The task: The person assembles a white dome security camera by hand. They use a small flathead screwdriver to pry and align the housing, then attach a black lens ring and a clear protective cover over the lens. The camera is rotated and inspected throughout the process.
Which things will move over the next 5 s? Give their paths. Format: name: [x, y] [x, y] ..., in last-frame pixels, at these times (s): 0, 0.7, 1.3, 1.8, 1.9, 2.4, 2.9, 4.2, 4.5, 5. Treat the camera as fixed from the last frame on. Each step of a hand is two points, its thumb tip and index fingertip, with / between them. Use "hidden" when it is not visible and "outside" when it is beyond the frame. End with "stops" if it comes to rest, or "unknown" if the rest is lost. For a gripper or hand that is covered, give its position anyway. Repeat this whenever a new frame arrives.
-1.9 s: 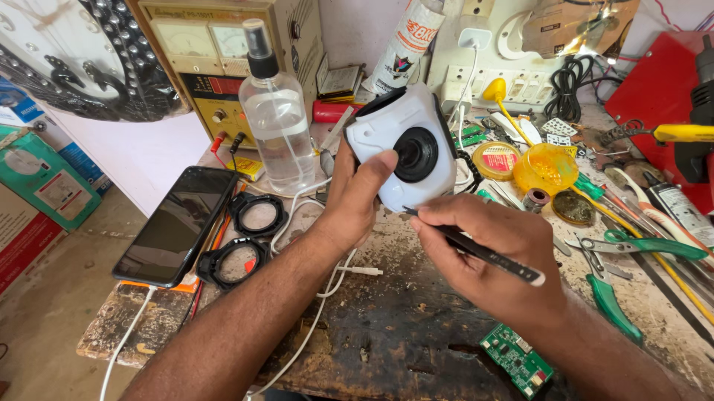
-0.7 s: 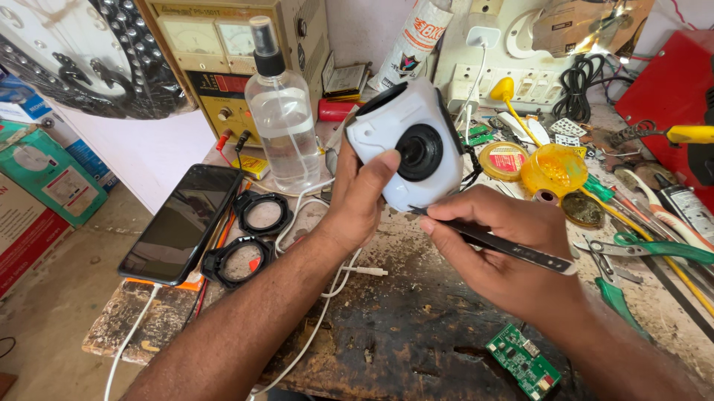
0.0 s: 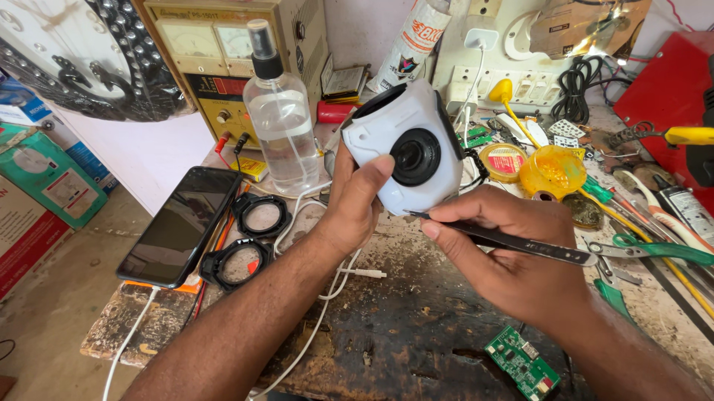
black tweezers: [500, 238] [499, 249] [475, 261] [493, 230] [499, 237] [478, 248] [448, 255] [457, 257] [473, 249] [508, 190]
left hand: [385, 162]/[387, 114] [385, 154]/[387, 114] [410, 189]/[387, 114] [372, 147]/[384, 123] [366, 147]/[380, 122] [364, 151]/[373, 118] [386, 160]/[389, 124] [394, 156]/[387, 122] [401, 147]/[398, 127] [388, 143]/[378, 121]
right hand: [432, 228]/[437, 220] [424, 228]/[436, 210] [427, 246]/[428, 236] [429, 224]/[430, 216] [439, 223]/[436, 209] [421, 242]/[424, 210] [417, 239]/[422, 214] [418, 233]/[416, 214] [414, 224]/[418, 211] [456, 188]/[454, 185]

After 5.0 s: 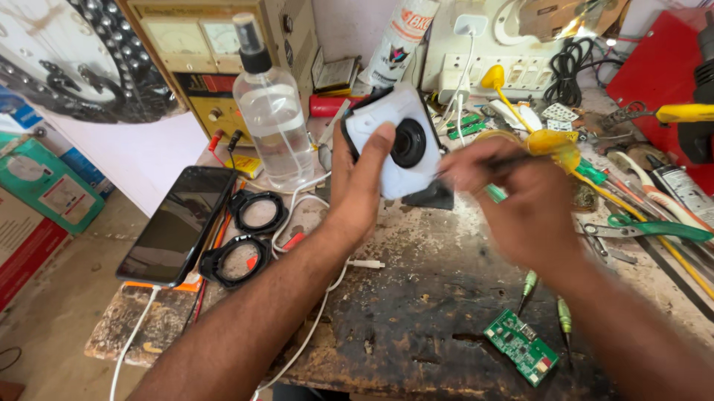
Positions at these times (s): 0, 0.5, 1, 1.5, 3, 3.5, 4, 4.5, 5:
white camera housing with black lens: [394, 140] [404, 157] [417, 173] [436, 187] [434, 207] stops
black tweezers: [502, 163] [474, 201] [487, 204] stops
dark green-handled screwdriver: [496, 195] [499, 185] [501, 180] [581, 92] [497, 252] [525, 252] [507, 251] [507, 252] [500, 249]
left hand: [383, 129]/[372, 107] [377, 137]/[400, 122] [397, 141]/[412, 138] [430, 180]/[425, 138] [419, 238]/[446, 167] [418, 255]/[443, 165] stops
right hand: [453, 172]/[452, 169] [473, 214]/[504, 195] [506, 190]/[501, 171] [561, 119]/[585, 67] [494, 269]/[491, 238] [530, 260]/[550, 228] [518, 263]/[524, 233] [512, 264]/[515, 232] [508, 263]/[503, 228]

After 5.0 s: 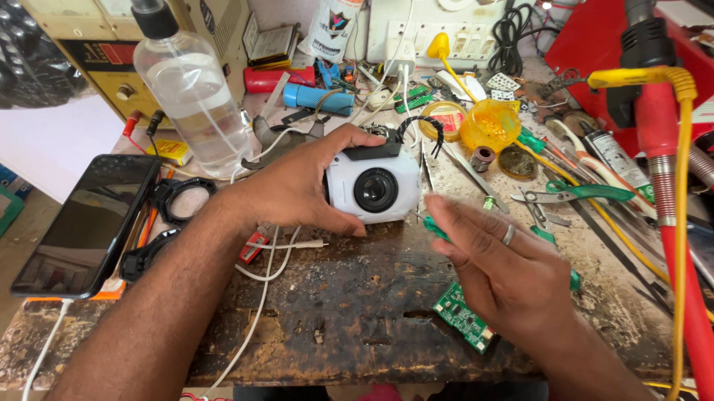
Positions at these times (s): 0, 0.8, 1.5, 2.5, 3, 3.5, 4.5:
dark green-handled screwdriver: [435, 227] [439, 230] hidden hidden [440, 214] [423, 222] [452, 219]
right hand: [448, 240]/[438, 204] [475, 242]/[449, 209] [460, 244]/[438, 214] [431, 233]/[414, 195] [436, 229]/[433, 188] [428, 236]/[423, 199] [440, 226]/[456, 165]

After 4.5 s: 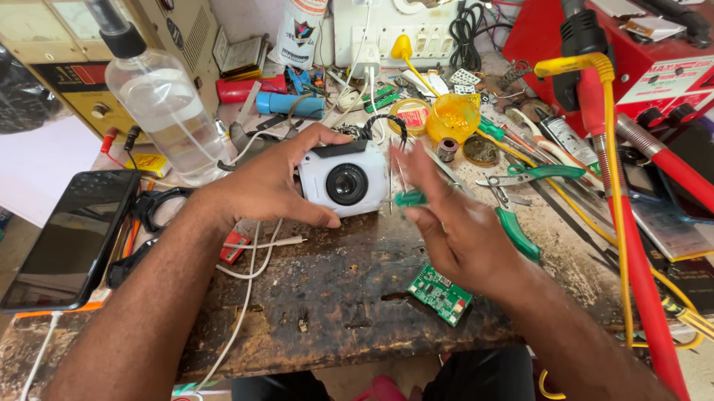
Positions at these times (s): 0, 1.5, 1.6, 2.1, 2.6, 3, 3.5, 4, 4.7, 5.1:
white camera housing with black lens: [344, 179] [341, 179] [342, 178] [341, 178] [342, 179] [341, 180] [343, 178] [355, 154] [330, 128] [335, 130]
dark green-handled screwdriver: [408, 199] hidden hidden hidden [392, 204] [390, 208] [426, 181] [460, 156] [418, 245] [417, 239]
left hand: [332, 226]/[349, 146] [330, 229]/[349, 143] [330, 227]/[348, 144] [329, 227]/[347, 146] [331, 227]/[349, 145] [329, 228]/[349, 144] [332, 224]/[350, 143] [341, 198]/[363, 125] [335, 191]/[317, 81] [338, 188]/[307, 88]
right hand: [401, 209]/[404, 150] [405, 225]/[386, 193] [396, 231]/[390, 196] [400, 238]/[382, 204] [404, 224]/[389, 198] [404, 239]/[382, 211] [418, 221]/[394, 202] [473, 159]/[486, 129] [388, 257]/[380, 244] [393, 248]/[394, 239]

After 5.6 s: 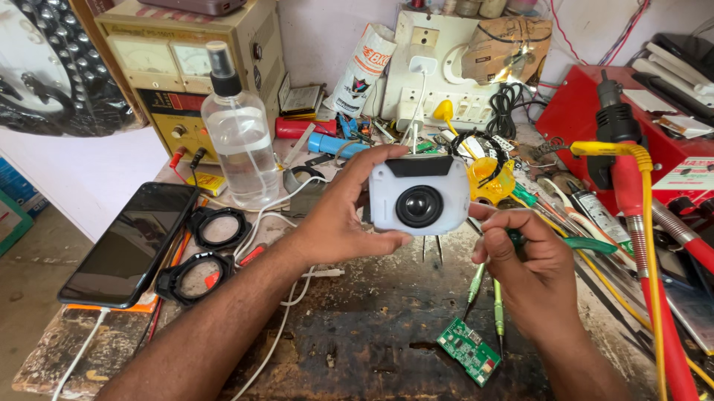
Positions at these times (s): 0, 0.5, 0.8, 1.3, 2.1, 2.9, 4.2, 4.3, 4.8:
white camera housing with black lens: [418, 197] [444, 209] [438, 212] [434, 213] [427, 219] [423, 227] stops
dark green-handled screwdriver: [509, 236] [529, 237] [522, 242] [517, 239] [490, 226] [440, 187] [470, 268] [472, 274] [471, 267]
left hand: [404, 245]/[404, 148] [426, 277]/[409, 149] [423, 266]/[411, 156] [420, 259]/[417, 164] [413, 262]/[417, 174] [409, 270]/[411, 179] [410, 273]/[411, 187] stops
right hand: [494, 232]/[487, 227] [502, 227]/[498, 223] [493, 229]/[489, 224] [489, 229]/[486, 226] [457, 222]/[460, 217] [412, 199]/[410, 193] [474, 288]/[483, 268] [479, 283]/[482, 262] [489, 279]/[484, 253]

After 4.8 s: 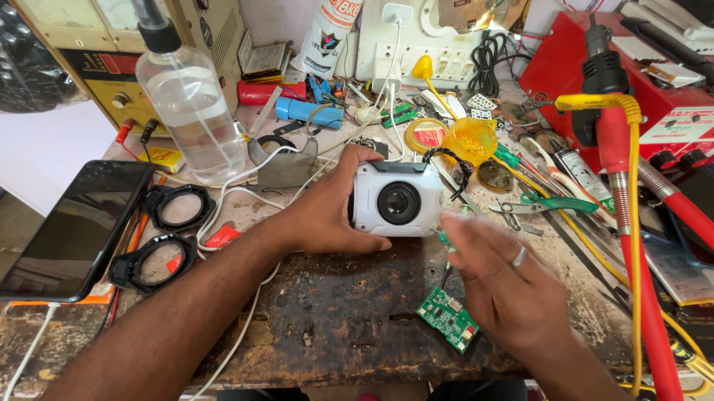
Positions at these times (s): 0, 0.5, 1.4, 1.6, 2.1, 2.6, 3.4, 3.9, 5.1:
white camera housing with black lens: [397, 199] [398, 197] [397, 196] [397, 194] [397, 194] [398, 193] [387, 194] [387, 198] [375, 194]
dark green-handled screwdriver: [444, 238] [459, 206] [465, 201] [464, 203] [466, 200] [491, 195] [387, 185] [377, 193] [380, 199]
right hand: [464, 250]/[457, 224] [454, 207]/[450, 169] [458, 199]/[459, 163] [458, 206]/[469, 173] [454, 214]/[470, 172] [469, 202]/[518, 142] [382, 200]/[373, 148] [383, 198]/[363, 147] [370, 213]/[374, 159]

